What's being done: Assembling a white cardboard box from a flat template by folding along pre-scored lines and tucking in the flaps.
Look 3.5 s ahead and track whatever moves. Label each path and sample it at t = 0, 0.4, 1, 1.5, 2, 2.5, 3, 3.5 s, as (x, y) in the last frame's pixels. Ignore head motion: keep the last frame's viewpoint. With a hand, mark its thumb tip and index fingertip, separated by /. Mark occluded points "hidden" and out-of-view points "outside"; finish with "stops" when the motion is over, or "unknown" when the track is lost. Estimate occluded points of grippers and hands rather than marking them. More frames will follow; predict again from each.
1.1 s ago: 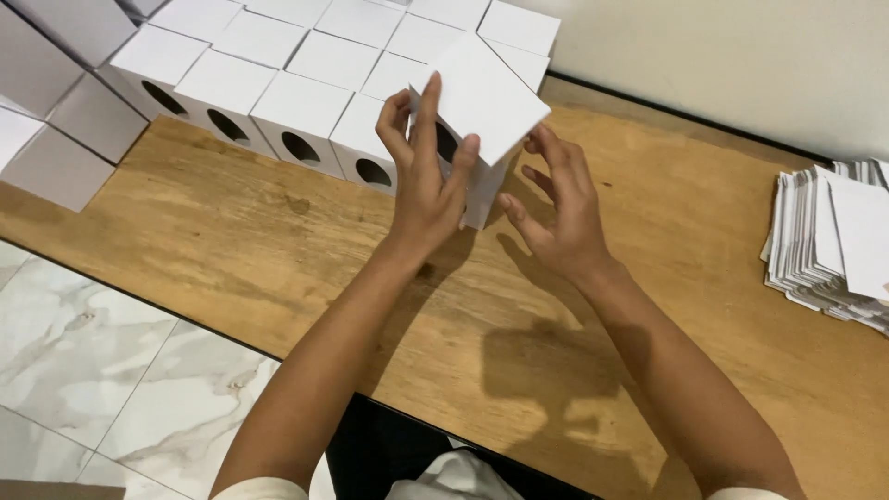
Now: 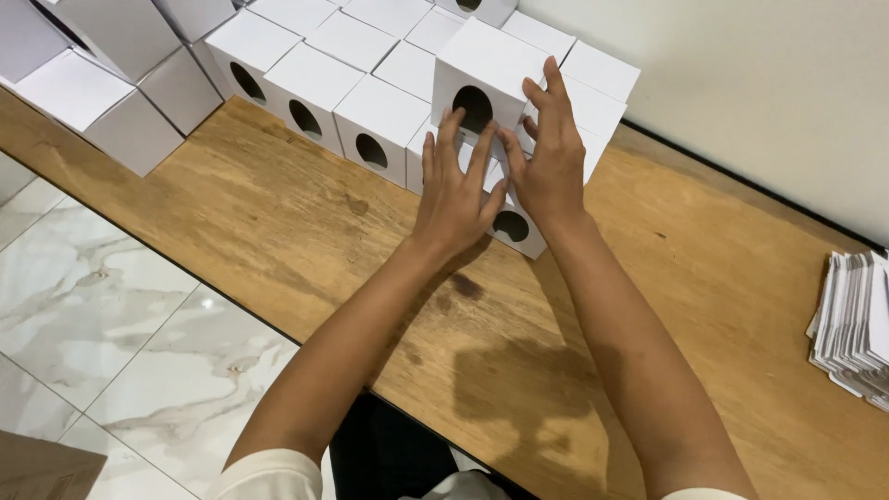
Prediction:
white cardboard box with oval window: (489, 83) (489, 82) (457, 54) (421, 19) (428, 5) outside outside outside
left hand: (504, 175)/(493, 123) (504, 196)/(498, 182) (505, 191)/(502, 170) (491, 224)/(509, 222) (499, 212)/(494, 222) (495, 229)/(503, 233) stops
right hand: (504, 125)/(525, 86) (498, 127)/(525, 100) (465, 97)/(491, 59) (431, 69)/(450, 22) (437, 47)/(468, 10) (432, 26)/(457, 2) outside outside

